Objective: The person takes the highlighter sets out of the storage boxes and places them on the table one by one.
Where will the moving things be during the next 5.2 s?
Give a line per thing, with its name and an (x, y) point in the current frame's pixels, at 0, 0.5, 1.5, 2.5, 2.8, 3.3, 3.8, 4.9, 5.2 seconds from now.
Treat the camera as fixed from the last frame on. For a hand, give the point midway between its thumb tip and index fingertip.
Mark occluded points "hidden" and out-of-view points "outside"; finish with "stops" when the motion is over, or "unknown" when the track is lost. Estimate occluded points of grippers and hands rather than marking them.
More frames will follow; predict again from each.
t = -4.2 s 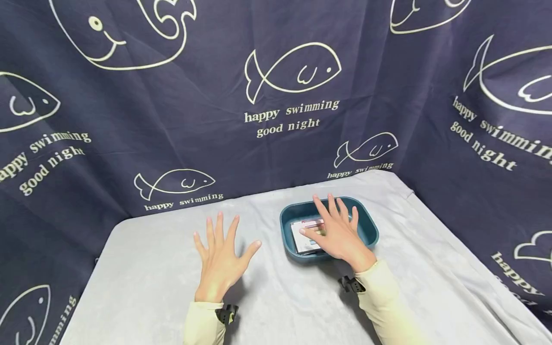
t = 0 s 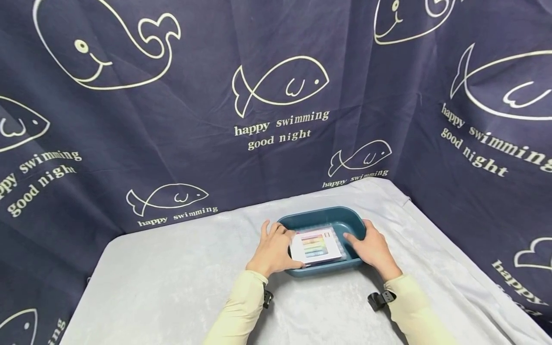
white highlighter box: (314, 246) (314, 241) (303, 231) (274, 232) (264, 232) (244, 238) (216, 244) (168, 254) (154, 259)
left hand: (306, 251) (305, 247) (295, 241) (268, 241) (258, 242) (238, 248) (212, 255) (165, 267) (152, 274)

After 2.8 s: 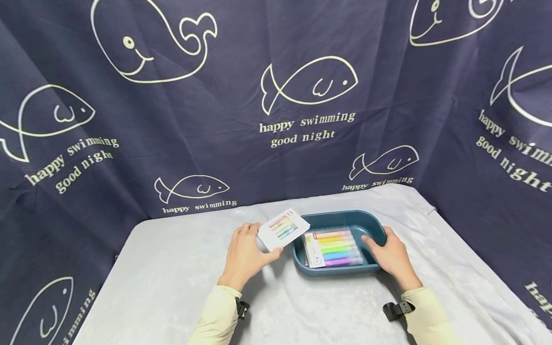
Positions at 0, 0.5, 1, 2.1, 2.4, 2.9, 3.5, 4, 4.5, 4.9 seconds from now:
white highlighter box: (283, 229) (262, 233) (236, 236) (191, 241) (178, 245) (174, 247) (187, 242) (191, 250) (192, 254) (193, 255)
left hand: (275, 238) (256, 242) (231, 247) (186, 254) (175, 260) (170, 262) (184, 259) (187, 263) (188, 270) (190, 272)

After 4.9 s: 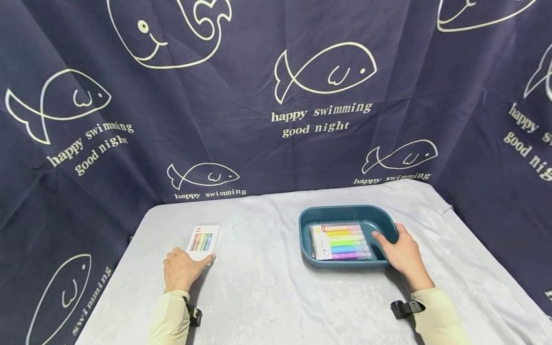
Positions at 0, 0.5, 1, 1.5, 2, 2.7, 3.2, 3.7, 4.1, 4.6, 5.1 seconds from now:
left hand: (199, 259) (201, 252) (225, 226) (264, 220) (290, 224) (306, 229) (320, 232) (327, 238) (332, 244) stops

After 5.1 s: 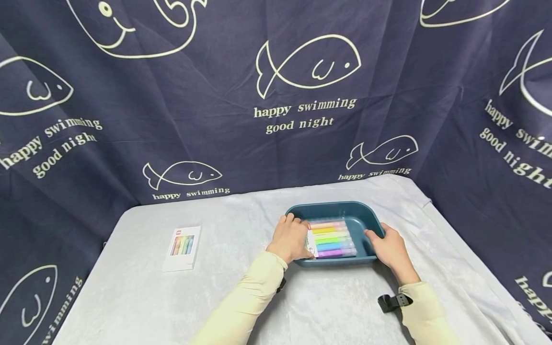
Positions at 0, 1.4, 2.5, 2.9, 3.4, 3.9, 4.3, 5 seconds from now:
clear pack of rainbow highlighters: (327, 240) (328, 239) (327, 234) (325, 233) (322, 232) (321, 228) (316, 225) (300, 221)
left hand: (315, 245) (316, 244) (318, 240) (316, 237) (314, 236) (312, 233) (306, 230) (290, 229)

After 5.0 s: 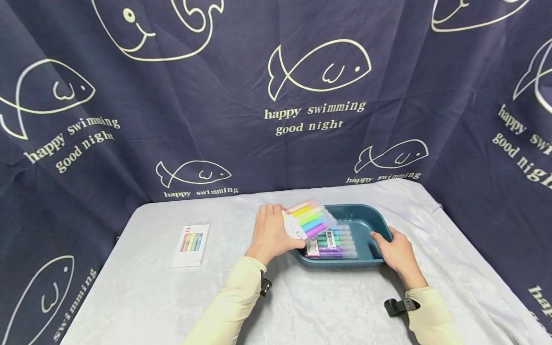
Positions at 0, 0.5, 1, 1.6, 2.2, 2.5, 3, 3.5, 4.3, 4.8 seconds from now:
clear pack of rainbow highlighters: (307, 221) (296, 221) (284, 223) (254, 223) (231, 231) (226, 233) (225, 235) (227, 236) stops
left hand: (298, 229) (288, 230) (277, 232) (251, 234) (229, 244) (225, 248) (225, 249) (231, 251) (237, 245) (250, 236)

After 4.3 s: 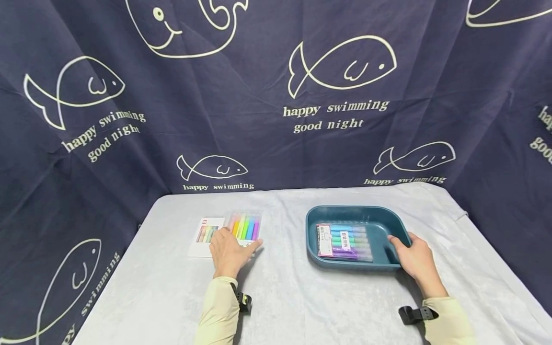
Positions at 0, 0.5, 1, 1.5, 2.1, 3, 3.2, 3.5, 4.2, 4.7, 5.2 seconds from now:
left hand: (251, 241) (264, 233) (280, 230) (300, 228) (325, 226) (342, 237) (342, 241) (336, 244) stops

